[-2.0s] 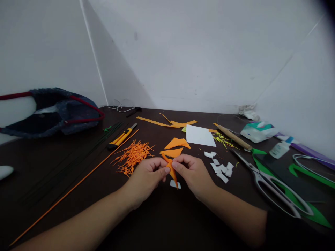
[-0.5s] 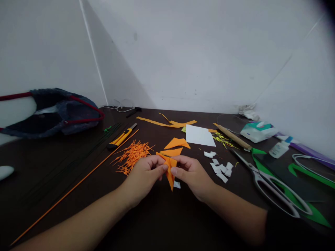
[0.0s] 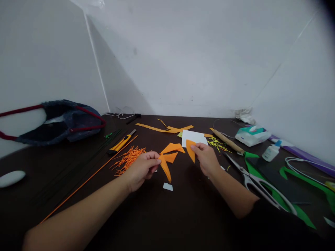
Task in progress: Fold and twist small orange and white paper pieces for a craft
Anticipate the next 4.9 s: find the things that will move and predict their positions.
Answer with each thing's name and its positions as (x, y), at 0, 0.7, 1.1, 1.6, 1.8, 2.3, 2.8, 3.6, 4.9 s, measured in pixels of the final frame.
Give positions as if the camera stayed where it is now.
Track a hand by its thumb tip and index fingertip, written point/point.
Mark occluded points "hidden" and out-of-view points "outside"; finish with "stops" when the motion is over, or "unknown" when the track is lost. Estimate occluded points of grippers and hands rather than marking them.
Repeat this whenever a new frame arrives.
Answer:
orange paper triangle: (165, 167) (175, 161) (169, 165) (174, 167) (162, 158) (165, 157) (162, 162) (170, 180) (170, 186)
orange paper triangle: (191, 150) hidden hidden (184, 163) stops
small white paper piece: (168, 187) (168, 187) (168, 187) (168, 187) (168, 187) (168, 187) (168, 187) (168, 187) (162, 197)
left hand: (163, 161)/(160, 165) (177, 170)/(177, 170) (178, 177)/(173, 176) (168, 164)/(165, 177) (163, 159)/(161, 163) (163, 159)/(162, 161) (160, 164)/(159, 174) (162, 182)/(164, 186) (159, 193)/(163, 200)
right hand: (190, 147)/(192, 151) (180, 161)/(180, 162) (174, 170)/(175, 171) (191, 162)/(191, 164) (187, 158)/(184, 160) (161, 176)/(158, 177) (174, 190)/(170, 194) (183, 181)/(180, 185) (177, 185)/(174, 187)

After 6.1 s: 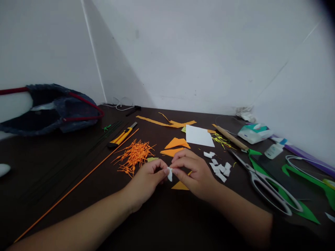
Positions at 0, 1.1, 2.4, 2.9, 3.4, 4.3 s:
orange paper triangle: (181, 185) (181, 185) (181, 185) (181, 185) (184, 174) (178, 176)
left hand: (171, 169)/(169, 176) (171, 169)/(169, 168) (175, 168)/(172, 185) (173, 172)/(176, 173) (187, 200)/(190, 185) (178, 186)/(171, 176)
right hand: (175, 170)/(172, 172) (179, 169)/(175, 167) (175, 173)/(169, 173) (197, 147)/(202, 159) (191, 152)/(192, 156) (179, 177)/(184, 181)

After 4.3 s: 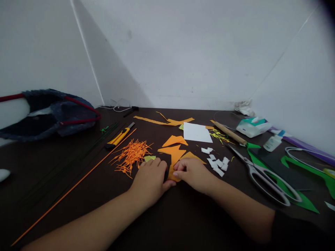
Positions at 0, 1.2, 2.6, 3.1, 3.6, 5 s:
orange paper triangle: (174, 173) (165, 166) (159, 161) (156, 163) (158, 162) (166, 165)
small white paper piece: hidden (174, 161) (168, 163) (165, 160) (166, 160) hidden
left hand: (174, 183)/(167, 174) (170, 165)/(173, 163) (168, 160)/(168, 160) (164, 159)/(164, 160) (164, 159)/(163, 160) (167, 161)/(172, 159)
right hand: (176, 174)/(180, 177) (177, 161)/(174, 163) (179, 227)/(170, 225) unknown

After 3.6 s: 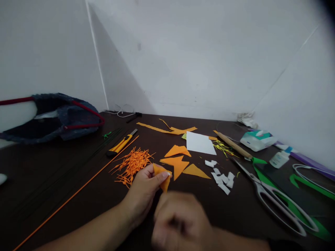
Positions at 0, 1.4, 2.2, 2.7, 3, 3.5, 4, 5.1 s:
orange paper triangle: (163, 177) (172, 181) (170, 179) (172, 179) (173, 181) (174, 184) stops
left hand: (169, 172)/(167, 174) (172, 176)/(177, 174) (171, 177)/(177, 172) (173, 177)/(179, 172) (172, 177)/(176, 174) (173, 184)/(178, 189) (172, 178)/(176, 186) (173, 180)/(179, 182)

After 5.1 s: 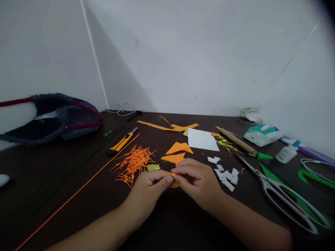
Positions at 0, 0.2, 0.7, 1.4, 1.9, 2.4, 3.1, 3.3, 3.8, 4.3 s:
orange paper triangle: (174, 182) (172, 184) (173, 183) (172, 183) (173, 183) (174, 185) (176, 187) (176, 187) (178, 185) (180, 187)
yellow-green paper scrap: (153, 167) (153, 167) (153, 167) (153, 167) (153, 167) (153, 167) (153, 167) (153, 167) (154, 163) (159, 154)
left hand: (174, 177)/(181, 180) (172, 176)/(178, 182) (172, 177)/(175, 185) (173, 176)/(174, 185) (173, 177)/(175, 186) (174, 178)/(177, 186) (174, 183)/(176, 191) (174, 183)/(178, 191) (176, 182)/(181, 187) (173, 181)/(174, 192)
right hand: (178, 176)/(171, 174) (179, 179)/(169, 174) (177, 178)/(169, 176) (179, 177)/(167, 172) (180, 178)/(170, 174) (181, 178)/(169, 177) (177, 183)/(173, 172) (176, 184)/(175, 180) (175, 184)/(179, 179) (178, 172)/(175, 173)

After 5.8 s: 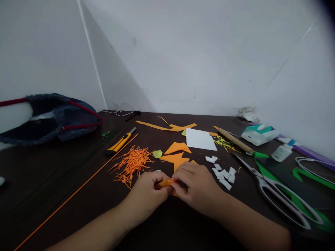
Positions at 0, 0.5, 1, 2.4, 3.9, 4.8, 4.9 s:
orange paper triangle: (167, 183) (167, 185) (167, 185) (163, 177) (169, 180) (171, 180) (172, 180)
left hand: (171, 188)/(174, 192) (172, 190)/(176, 191) (172, 191)/(176, 192) (172, 181)/(173, 184) (169, 173)/(173, 186) (170, 182)/(172, 187) (171, 182)/(174, 187)
right hand: (175, 183)/(175, 185) (179, 186)/(177, 186) (180, 187)/(179, 187) (174, 178)/(171, 179) (177, 180)/(170, 185) (174, 181)/(173, 181) (175, 181)/(172, 184)

